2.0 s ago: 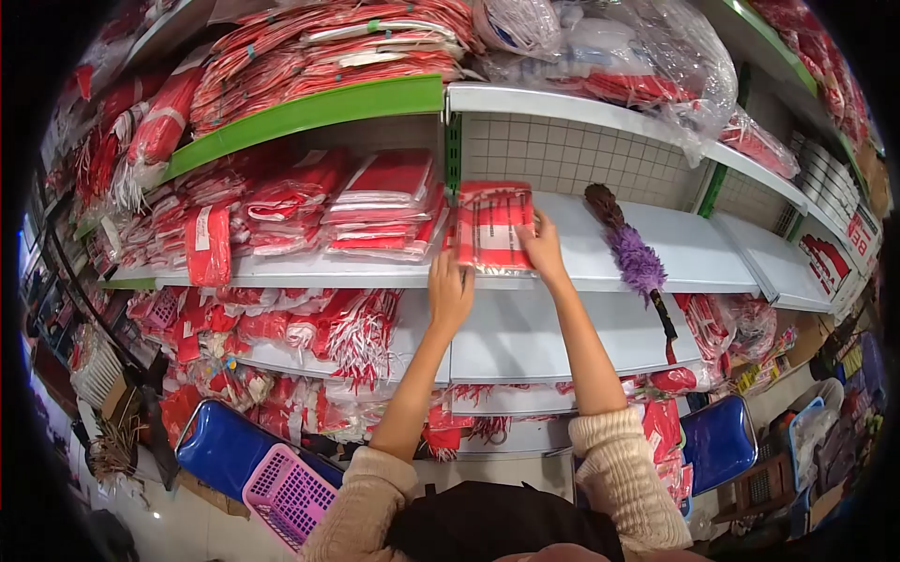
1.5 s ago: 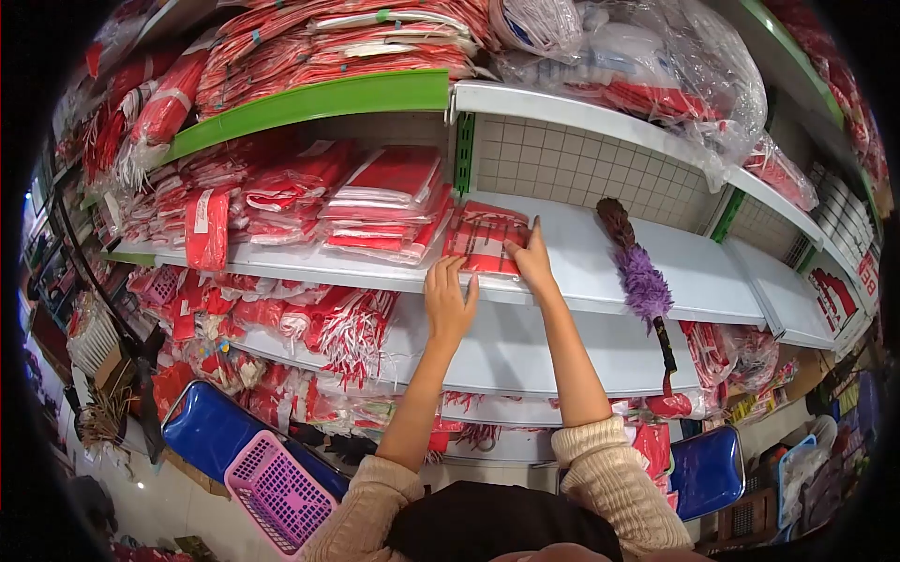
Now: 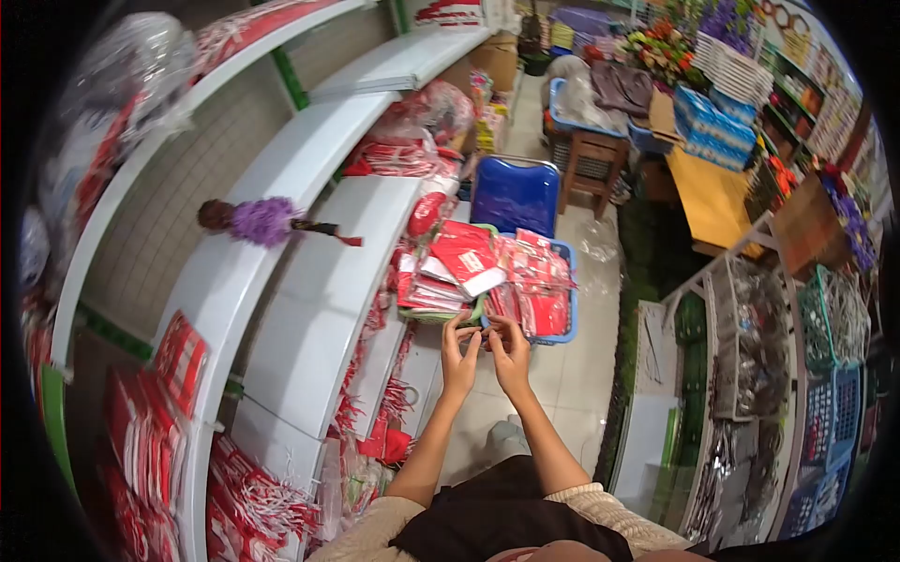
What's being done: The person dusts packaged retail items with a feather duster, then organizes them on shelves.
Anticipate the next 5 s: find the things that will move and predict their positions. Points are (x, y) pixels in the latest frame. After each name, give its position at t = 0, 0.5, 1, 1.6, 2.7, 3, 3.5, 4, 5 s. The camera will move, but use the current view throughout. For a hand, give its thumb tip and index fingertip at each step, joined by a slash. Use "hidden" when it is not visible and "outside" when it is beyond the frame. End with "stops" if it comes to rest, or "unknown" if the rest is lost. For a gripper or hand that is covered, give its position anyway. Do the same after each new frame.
plain red and white flag packet: (548, 312) (548, 312) (549, 305) (546, 308) (503, 250) (437, 254) (273, 293) (241, 356) (217, 377)
purple and brown feather duster: (263, 221) (263, 221) (263, 221) (263, 221) (263, 221) (263, 221) (263, 221) (258, 223) (356, 324)
left hand: (478, 334)/(466, 314) (529, 318)/(522, 307) (526, 320)/(523, 324) (542, 309)/(527, 313) (480, 245)/(518, 236) (401, 254)/(448, 223) (215, 314)/(251, 238) (201, 372)/(219, 308) (184, 391)/(190, 339)
right hand: (491, 333)/(491, 318) (543, 328)/(544, 322) (529, 320)/(537, 311) (551, 315)/(553, 315) (555, 288)/(535, 262) (521, 279)/(483, 258) (370, 268)/(322, 251) (301, 247)/(308, 228) (391, 327)/(393, 304)

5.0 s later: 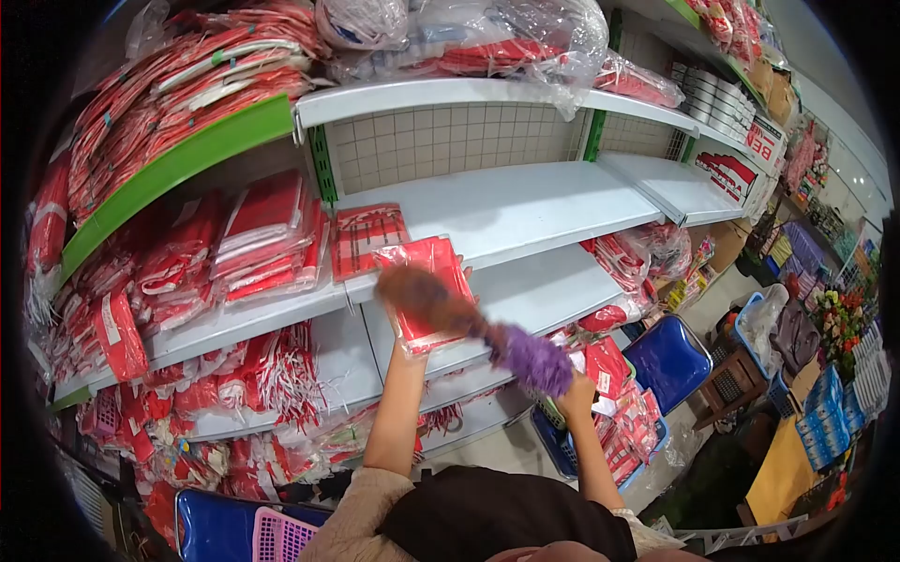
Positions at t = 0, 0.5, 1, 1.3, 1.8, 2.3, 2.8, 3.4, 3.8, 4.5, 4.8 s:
plain red and white flag packet: (429, 292) (426, 300) (435, 319) (435, 327) (445, 329) (439, 334) (455, 333) (464, 305) (432, 312) stops
purple and brown feather duster: (523, 354) (525, 346) (527, 360) (536, 389) (558, 315) (492, 229) (502, 233) (502, 233) (502, 233) (542, 325) (524, 373)
left hand: (380, 267)/(428, 243) (374, 278)/(421, 249) (384, 295)/(434, 269) (389, 305)/(435, 276) (395, 305)/(459, 280) (391, 307)/(449, 283) (407, 314)/(452, 294) (445, 322)/(476, 305) (395, 308)/(436, 285) (389, 308)/(418, 291) (391, 324)/(416, 309)
right hand: (548, 380)/(562, 367) (543, 372)/(556, 364) (549, 391)/(558, 385) (552, 405)/(558, 399) (561, 372)/(570, 358) (519, 260)/(520, 245) (498, 338)/(493, 336) (474, 359)/(475, 338) (476, 314)/(478, 296) (537, 369)/(543, 357) (544, 393)/(555, 380)

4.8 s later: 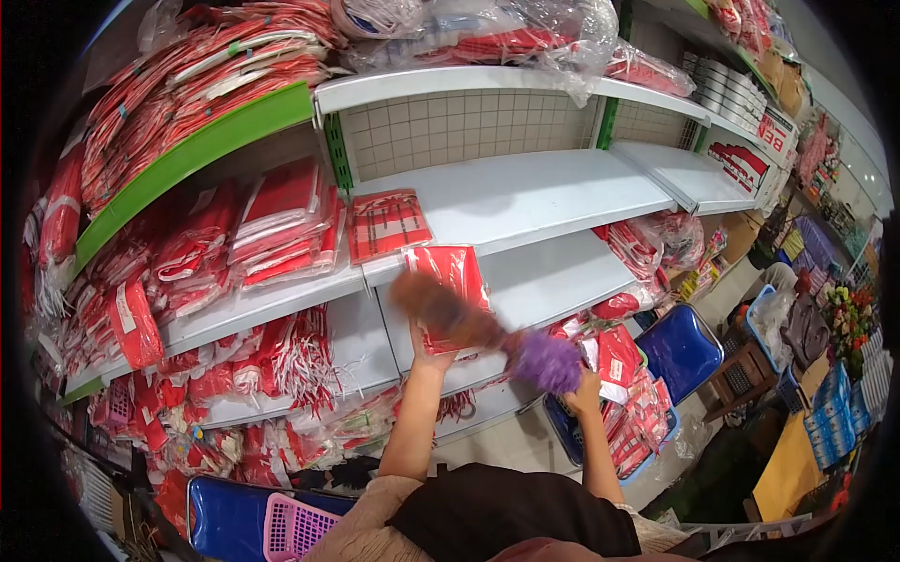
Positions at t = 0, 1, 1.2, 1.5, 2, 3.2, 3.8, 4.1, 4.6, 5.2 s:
plain red and white flag packet: (449, 296) (463, 317) (465, 311) (443, 303) (398, 236) (390, 222) stops
red packet with gold eagle emblem: hidden hidden hidden hidden hidden hidden hidden hidden (649, 439) (629, 440)
purple and brown feather duster: (539, 357) (534, 360) (536, 284) (481, 205) stops
left hand: (408, 306)/(433, 292) (423, 317)/(453, 300) (426, 318)/(453, 301) (404, 305)/(431, 285) (353, 238)/(377, 222) (390, 257)/(380, 235) (583, 285)/(587, 260) (672, 347)/(679, 331) (637, 447)/(640, 429) (623, 454)/(619, 440)
right hand: (558, 377)/(568, 364) (550, 389)/(554, 380) (546, 337)/(558, 316) (507, 239)/(510, 219) (436, 234)/(438, 215) (427, 220)/(433, 205) (592, 273)/(594, 258) (675, 348)/(683, 337) (638, 451)/(643, 451) (628, 445)/(630, 446)

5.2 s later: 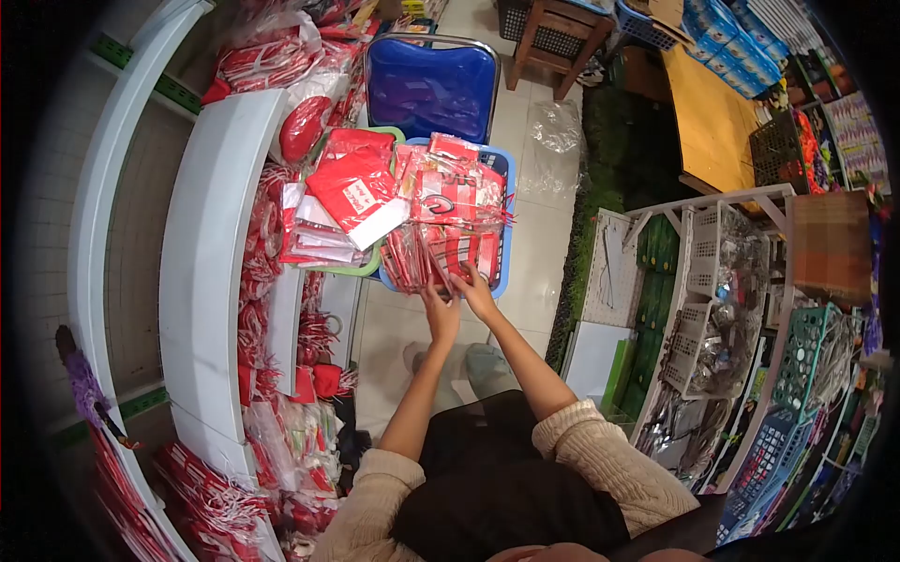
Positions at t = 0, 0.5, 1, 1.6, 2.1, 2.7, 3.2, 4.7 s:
red packet with gold eagle emblem: (450, 260) (503, 254) (493, 249) (290, 309) (154, 445) hidden hidden hidden
purple and brown feather duster: (86, 389) (86, 389) (86, 389) (86, 389) (86, 389) (86, 389) (91, 391) (237, 424)
left hand: (456, 289)/(435, 277) (487, 279)/(492, 280) (396, 277)/(444, 229) (228, 411)/(229, 332) (151, 500)/(132, 455) unknown
right hand: (451, 275)/(460, 261) (507, 256)/(504, 249) (565, 266)/(551, 239) (423, 338)/(391, 312) (201, 458)/(231, 473) (153, 526)/(165, 516) (144, 432)/(141, 416) (279, 405)/(283, 393)

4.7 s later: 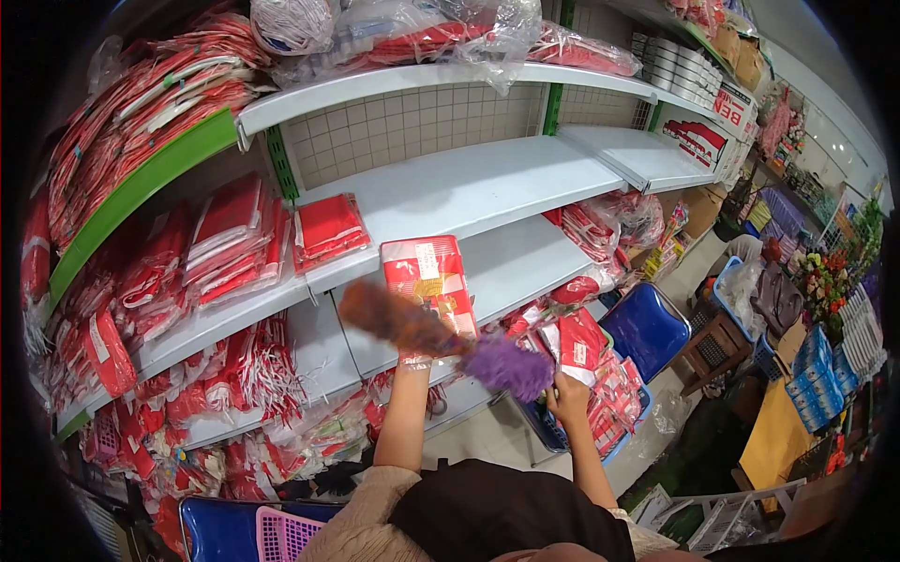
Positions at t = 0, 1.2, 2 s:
red packet with gold eagle emblem: hidden (402, 300) (416, 312)
purple and brown feather duster: (502, 364) (479, 255) (457, 204)
right hand: (548, 381)/(557, 378) (518, 309)/(522, 302) (443, 311)/(444, 291)

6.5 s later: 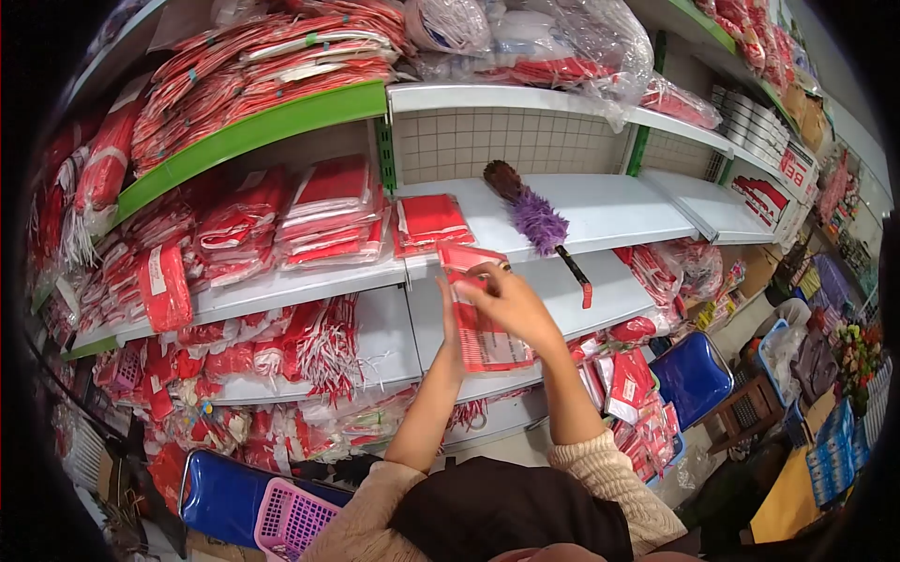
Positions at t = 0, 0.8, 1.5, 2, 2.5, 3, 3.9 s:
red packet with gold eagle emblem: (485, 309) (434, 198) (427, 217) stops
red and white plastic packet: hidden hidden hidden hidden hidden (659, 440) (642, 466)
right hand: (466, 290)/(483, 262) (461, 190)/(468, 178) (451, 214)/(465, 210) (508, 269)/(516, 249) (658, 349)/(662, 341) (665, 443)/(668, 440) (649, 472)/(648, 473)

